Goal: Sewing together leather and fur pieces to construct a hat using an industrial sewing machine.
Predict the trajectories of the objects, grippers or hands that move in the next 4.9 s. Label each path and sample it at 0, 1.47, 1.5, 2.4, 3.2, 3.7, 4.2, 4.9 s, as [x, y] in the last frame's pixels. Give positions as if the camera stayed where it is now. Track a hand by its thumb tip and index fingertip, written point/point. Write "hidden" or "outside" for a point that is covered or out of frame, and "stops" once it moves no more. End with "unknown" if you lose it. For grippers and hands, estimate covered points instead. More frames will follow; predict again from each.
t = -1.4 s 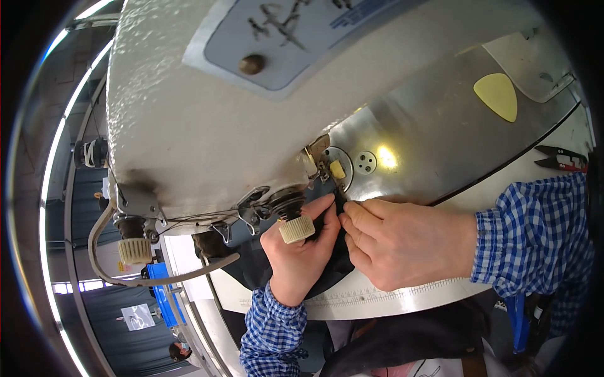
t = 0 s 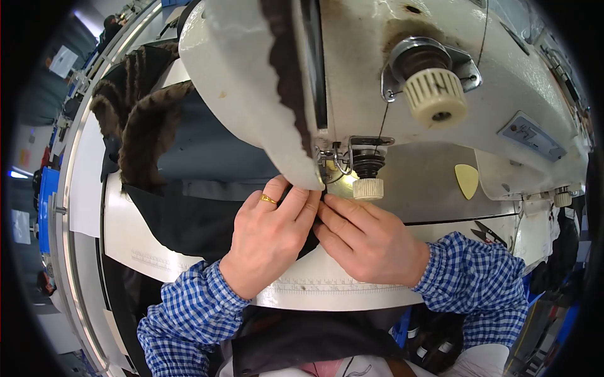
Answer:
black and slate leather hat piece with brown fur lining: [212, 179] [250, 185] [246, 184] [246, 183] [231, 192] [230, 176] [224, 168] [214, 172]
left hand: [298, 217]/[313, 188] [291, 244]/[318, 215] [294, 249]/[318, 218] [302, 252]/[326, 234] [300, 239]/[326, 210] [297, 240]/[323, 211] [304, 222]/[327, 192] [308, 214]/[324, 197]
right hand: [338, 241]/[326, 223] [334, 296]/[333, 289] [337, 298]/[336, 289] [340, 300]/[334, 286] [329, 286]/[331, 272] [329, 284]/[321, 266] [333, 264]/[326, 246] [338, 265]/[333, 246]

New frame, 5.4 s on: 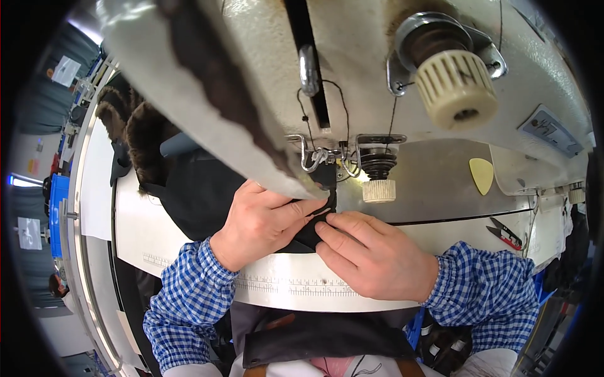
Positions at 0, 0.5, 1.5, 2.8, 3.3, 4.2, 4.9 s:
black and slate leather hat piece with brown fur lining: [208, 179] [213, 156] [209, 147] [217, 155] [217, 158] [214, 172] [218, 175]
left hand: [306, 216]/[321, 197] [306, 202]/[325, 183] [296, 193]/[309, 166] [297, 202]/[307, 182] [300, 201]/[312, 178] [309, 204]/[313, 191] [318, 199]/[318, 187]
right hand: [338, 264]/[334, 245] [342, 248]/[333, 231] [327, 259]/[307, 257] [328, 254]/[300, 236] [332, 251]/[295, 230] [329, 260]/[310, 247] [341, 242]/[346, 230]

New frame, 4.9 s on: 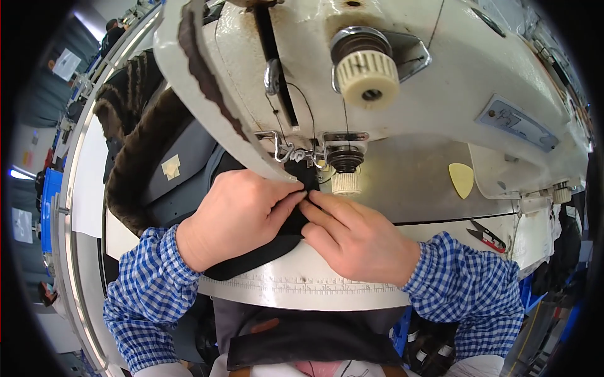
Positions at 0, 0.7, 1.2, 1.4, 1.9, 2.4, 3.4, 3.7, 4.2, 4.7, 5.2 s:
black and slate leather hat piece with brown fur lining: [203, 174] [191, 172] [213, 216] [230, 217] [226, 220] [231, 196] [247, 201] [239, 202] [245, 217] [211, 224] [224, 216]
left hand: [295, 200]/[296, 189] [287, 211]/[283, 206] [287, 323]/[310, 270] [199, 226]/[221, 203] [216, 150]/[239, 101] [237, 157]/[241, 125] [246, 132]/[255, 133] [240, 142]/[251, 134] [234, 162]/[243, 136] [113, 93]/[106, 80] [266, 299]/[234, 220]
right hand: [318, 242]/[322, 230] [304, 255]/[305, 241] [336, 267]/[338, 273] [361, 259]/[349, 270] [280, 268]/[257, 253] [313, 181]/[293, 157] [257, 141]/[233, 94] [258, 149]/[228, 98] [237, 214]/[203, 191] [275, 316]/[260, 290] [311, 286]/[308, 273]

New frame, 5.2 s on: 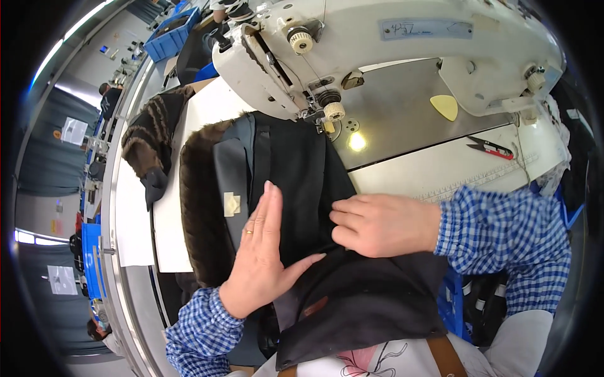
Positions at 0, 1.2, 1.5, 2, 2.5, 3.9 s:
black and slate leather hat piece with brown fur lining: [269, 198] [257, 192] [253, 189] [256, 185] [258, 189] [257, 195]
left hand: [319, 261]/[279, 189] [301, 240]/[309, 197] [292, 223]/[297, 199] [308, 235]/[328, 187] [307, 240]/[320, 195] [327, 233]/[337, 198]
right hand: [357, 241]/[351, 230] [350, 262]/[346, 251] [351, 251]/[349, 243] [355, 244]/[343, 233] [360, 248]/[354, 238] [367, 259]/[356, 246]

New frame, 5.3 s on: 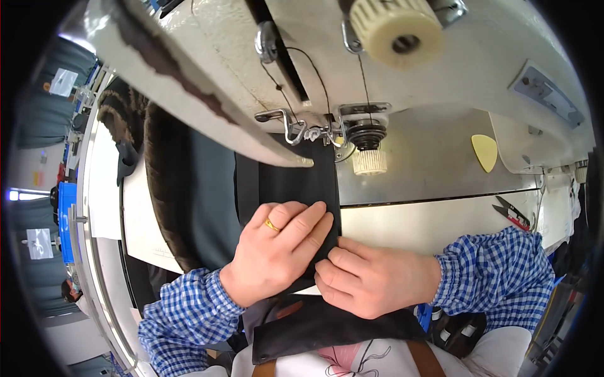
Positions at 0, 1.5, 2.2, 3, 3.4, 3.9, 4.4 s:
black and slate leather hat piece with brown fur lining: [236, 198] [236, 149] [239, 184] [240, 186] [242, 172] [239, 155] [232, 150]
left hand: [308, 249]/[325, 214] [326, 201]/[330, 192] [303, 222]/[324, 194] [307, 226]/[328, 201] [307, 222]/[333, 197] [313, 190]/[330, 167] [286, 192]/[303, 165]
right hand: [342, 289]/[334, 274] [326, 266]/[318, 248] [326, 276]/[332, 257] [329, 279]/[333, 257] [336, 272]/[338, 255] [333, 243]/[335, 221] [341, 230]/[346, 220]

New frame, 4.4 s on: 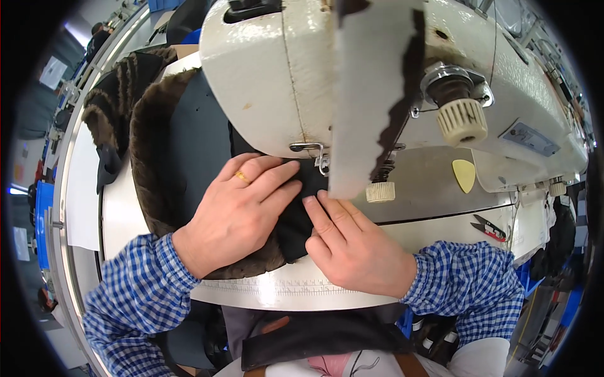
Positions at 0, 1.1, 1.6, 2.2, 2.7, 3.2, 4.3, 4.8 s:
black and slate leather hat piece with brown fur lining: [222, 165] [216, 224] [226, 233] [209, 171] [210, 179] [240, 158] [233, 211] [235, 201]
left hand: [275, 208]/[292, 183] [274, 203]/[297, 182] [271, 194]/[294, 176] [291, 194]/[313, 179] [290, 195]/[308, 177] [242, 202]/[251, 148] [328, 231]/[318, 174] [293, 244]/[323, 196]
right hand: [326, 245]/[332, 235] [311, 258]/[313, 237] [314, 253]/[314, 236] [317, 247]/[320, 232] [308, 254]/[309, 229] [316, 249]/[304, 224] [322, 275]/[306, 262] [320, 277]/[306, 263]

